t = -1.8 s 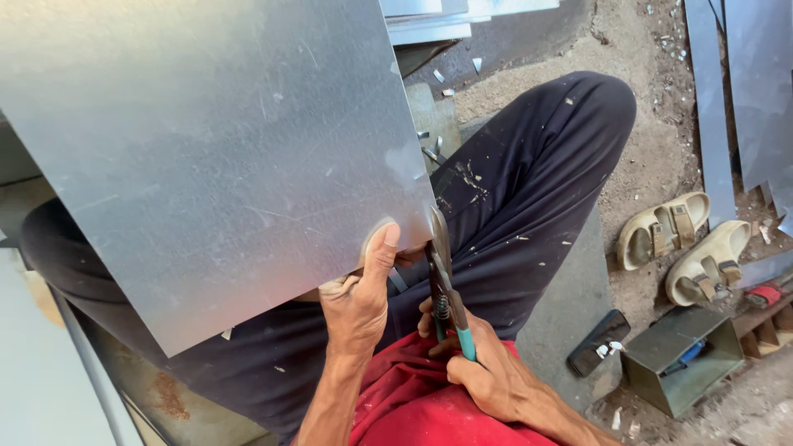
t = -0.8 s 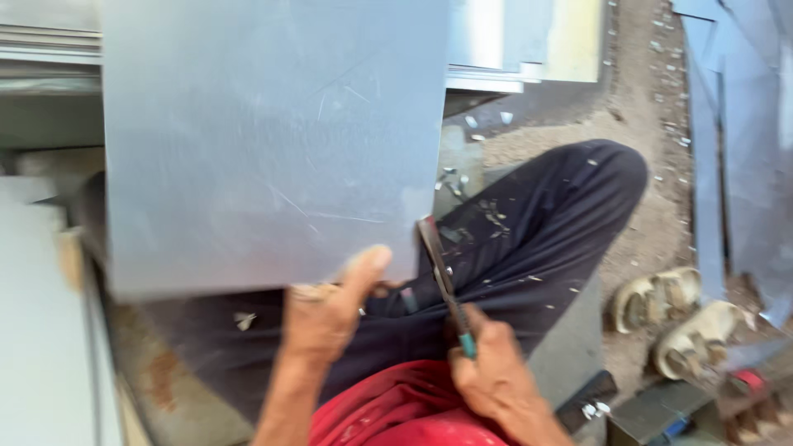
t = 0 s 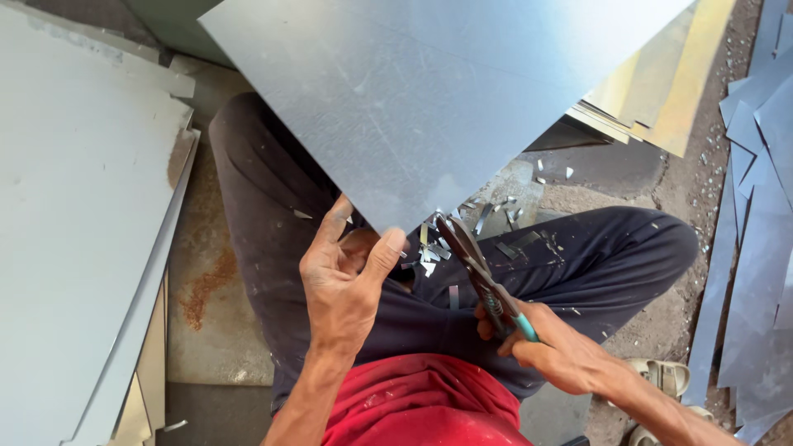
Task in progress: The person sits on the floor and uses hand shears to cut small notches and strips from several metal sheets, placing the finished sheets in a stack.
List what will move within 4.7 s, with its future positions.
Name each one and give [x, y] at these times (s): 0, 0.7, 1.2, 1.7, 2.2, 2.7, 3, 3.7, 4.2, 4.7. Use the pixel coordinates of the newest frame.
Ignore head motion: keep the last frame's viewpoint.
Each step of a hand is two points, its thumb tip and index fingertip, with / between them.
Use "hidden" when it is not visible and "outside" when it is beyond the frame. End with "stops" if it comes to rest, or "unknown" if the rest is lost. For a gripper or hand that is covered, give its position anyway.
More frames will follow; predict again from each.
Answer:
hand shears with teal handles: [488, 286] [481, 268] [474, 290] [477, 303] [512, 326] [507, 329] [552, 331] [560, 334] [548, 333] [490, 336]
gray metal sheet: [440, 68] [445, 67] [430, 78] [443, 75] [466, 63] [479, 47] [534, 70] [544, 71] [534, 86] [562, 120]
left hand: [403, 240]/[374, 190] [393, 238]/[370, 191] [435, 229]/[420, 196] [441, 236]/[430, 198] [446, 234]/[446, 217] [442, 250]/[445, 229] [515, 240]/[520, 238] [567, 263]/[568, 257] [574, 260]/[570, 252] [426, 250]/[421, 234]
right hand: [517, 354]/[481, 319] [518, 314]/[506, 305] [492, 355]/[467, 311] [496, 366]/[482, 350] [515, 384]/[498, 374] [511, 385]/[493, 375] [524, 394]/[512, 368] [546, 392]/[536, 369] [535, 385]/[527, 375] [517, 415]/[489, 380]

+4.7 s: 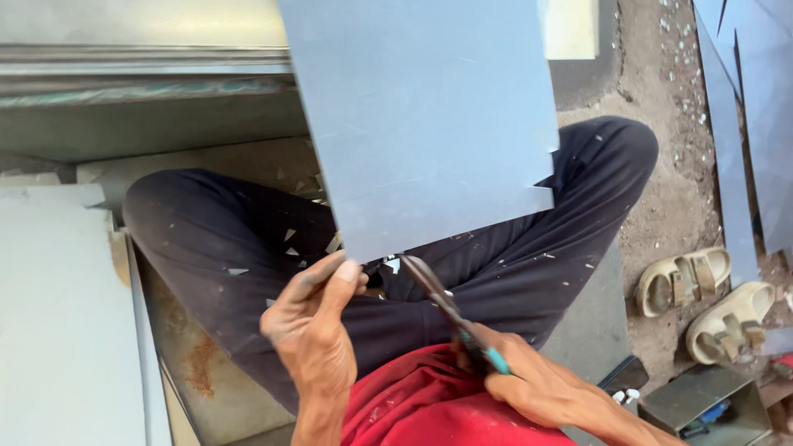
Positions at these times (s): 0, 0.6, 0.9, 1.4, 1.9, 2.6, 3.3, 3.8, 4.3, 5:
hand shears with teal handles: [455, 317] [441, 311] [459, 303] [462, 284] [439, 251] [476, 256] [476, 271] [446, 254] [448, 250] [515, 269]
gray metal sheet: [421, 93] [422, 43] [430, 16] [389, 20] [383, 35] [381, 30] [388, 15] [419, 34] [408, 42] [323, 102]
left hand: [346, 269]/[338, 255] [349, 192]/[333, 174] [425, 128]/[442, 169] [215, 194]/[223, 180] [308, 272]/[304, 254] [219, 152]/[246, 168] [355, 202]/[360, 192] [361, 195]/[365, 191] [334, 129]/[330, 175] [493, 187]/[492, 180]
right hand: [498, 385]/[468, 358] [477, 352]/[466, 339] [463, 346]/[461, 339] [466, 306]/[472, 297] [492, 288]/[460, 279] [526, 267]/[516, 259] [509, 325]/[487, 300] [484, 307]/[468, 294] [483, 294]/[486, 292] [520, 333]/[498, 309]

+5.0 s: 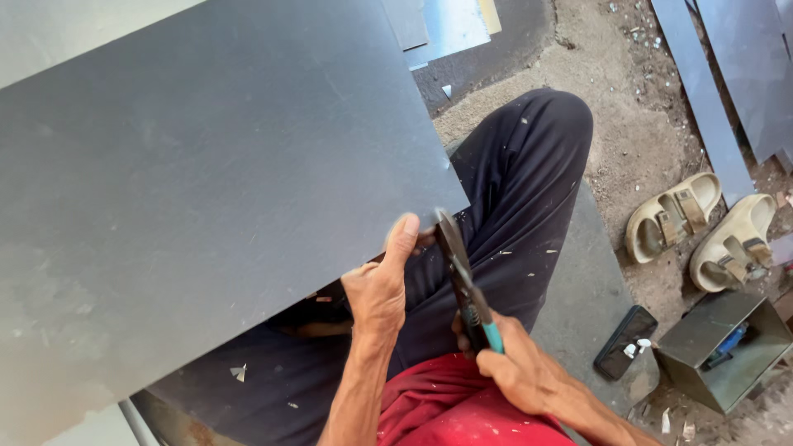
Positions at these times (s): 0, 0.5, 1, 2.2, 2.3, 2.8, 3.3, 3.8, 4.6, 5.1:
hand shears with teal handles: [468, 287] [466, 279] [444, 318] [448, 301] [460, 291] [479, 273] [476, 280] [461, 296] [409, 278] [327, 335]
gray metal sheet: [198, 198] [191, 196] [158, 173] [139, 170] [131, 160] [127, 127] [220, 165] [157, 148] [93, 273] outside
left hand: [411, 223]/[411, 212] [408, 221]/[408, 213] [272, 318]/[255, 302] [281, 330]/[271, 316] [298, 332]/[274, 311] [340, 235]/[343, 234] [451, 216]/[445, 209] [391, 249]/[374, 244] [56, 400]/[106, 396] outside
right hand: [484, 358]/[462, 332] [482, 344]/[474, 341] [490, 376]/[458, 351] [481, 350]/[477, 341] [490, 345]/[480, 342] [495, 347]/[479, 334] [485, 348]/[461, 315] [509, 343]/[499, 323] [453, 337]/[433, 331] [382, 371]/[368, 370]

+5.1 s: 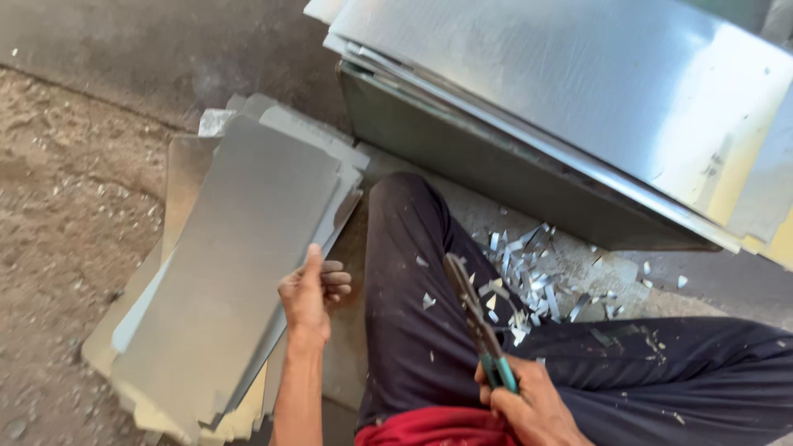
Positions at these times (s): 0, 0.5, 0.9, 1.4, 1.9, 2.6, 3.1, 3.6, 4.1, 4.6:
hand shears with teal handles: [481, 328] [510, 330] [595, 373] [545, 334] [546, 330] [564, 351] [591, 363] [584, 350] [582, 342] [592, 355]
shiny metal sheet: [551, 81] [565, 59] [656, 118] [659, 150] [654, 164] [569, 155] [536, 155] [516, 166] [526, 158] [533, 132]
left hand: [308, 242]/[326, 262] [456, 34]/outside [457, 167]/[452, 159] [510, 245]/[515, 232] [523, 247]/[523, 231] [497, 208]/[489, 258] [601, 271]/[606, 278] [589, 272]/[595, 275] [561, 263]/[558, 262] [557, 245]/[524, 219]
right hand: [498, 391]/[481, 380] [519, 398]/[499, 382] [572, 430]/[557, 409] [543, 410]/[518, 376] [542, 393]/[527, 366] [571, 418]/[558, 400] [568, 428]/[553, 361] [557, 396]/[551, 389] [567, 390]/[561, 383] [588, 418]/[586, 407]

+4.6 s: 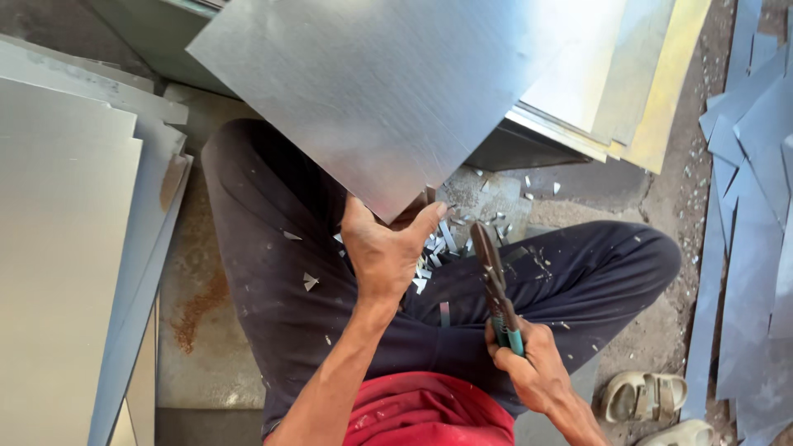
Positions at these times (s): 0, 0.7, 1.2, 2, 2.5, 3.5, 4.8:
hand shears with teal handles: [497, 294] [515, 306] [436, 253] [437, 244] [435, 272] [480, 313] [540, 329]
shiny metal sheet: [396, 68] [397, 72] [396, 73] [383, 98] [388, 107] [455, 33] [547, 52]
left hand: [443, 201]/[405, 177] [426, 238]/[418, 208] [342, 218]/[311, 176] [340, 228]/[313, 188] [382, 219]/[361, 184] [423, 224]/[414, 195] [549, 249]/[547, 257]
right hand: [502, 354]/[499, 343] [508, 364]/[497, 350] [466, 315]/[434, 283] [474, 285]/[469, 279] [444, 342]/[424, 311] [475, 374]/[472, 349] [519, 390]/[511, 358]

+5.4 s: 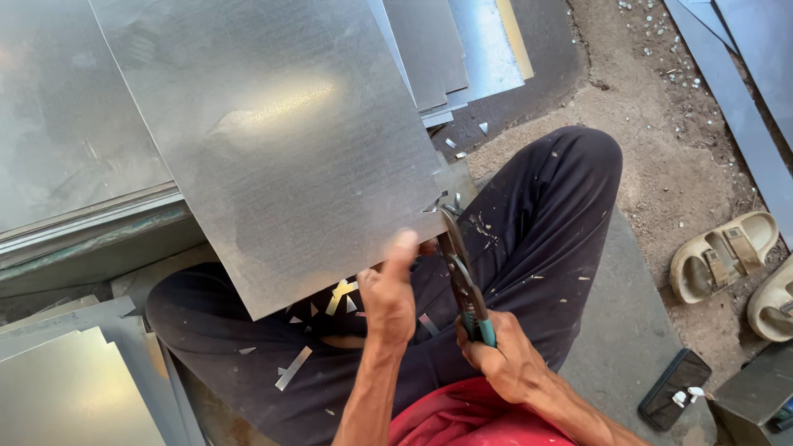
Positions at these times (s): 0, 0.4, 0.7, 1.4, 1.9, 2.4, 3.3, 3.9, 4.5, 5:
hand shears with teal handles: [465, 282] [463, 297] [459, 288] [382, 320] [444, 330] [455, 313] [402, 320] [397, 294] [486, 302] [396, 307]
shiny metal sheet: [273, 124] [274, 135] [277, 134] [302, 153] [299, 131] [280, 88] [295, 161] [288, 168] [296, 141] [276, 171]
left hand: [410, 241]/[426, 238] [411, 237]/[405, 227] [396, 240]/[383, 224] [302, 305]/[286, 305] [259, 187]/[282, 237] [223, 218]/[172, 201] [261, 336]/[260, 316] [243, 316]/[233, 312] [370, 234]/[380, 234] [272, 298]/[285, 289]
right hand: [476, 349]/[470, 342] [476, 361]/[459, 340] [477, 361]/[460, 344] [429, 368]/[410, 352] [482, 388]/[479, 384] [488, 367]/[475, 364] [463, 359]/[438, 343] [456, 309]/[452, 304] [514, 359]/[502, 356] [440, 361]/[414, 341]

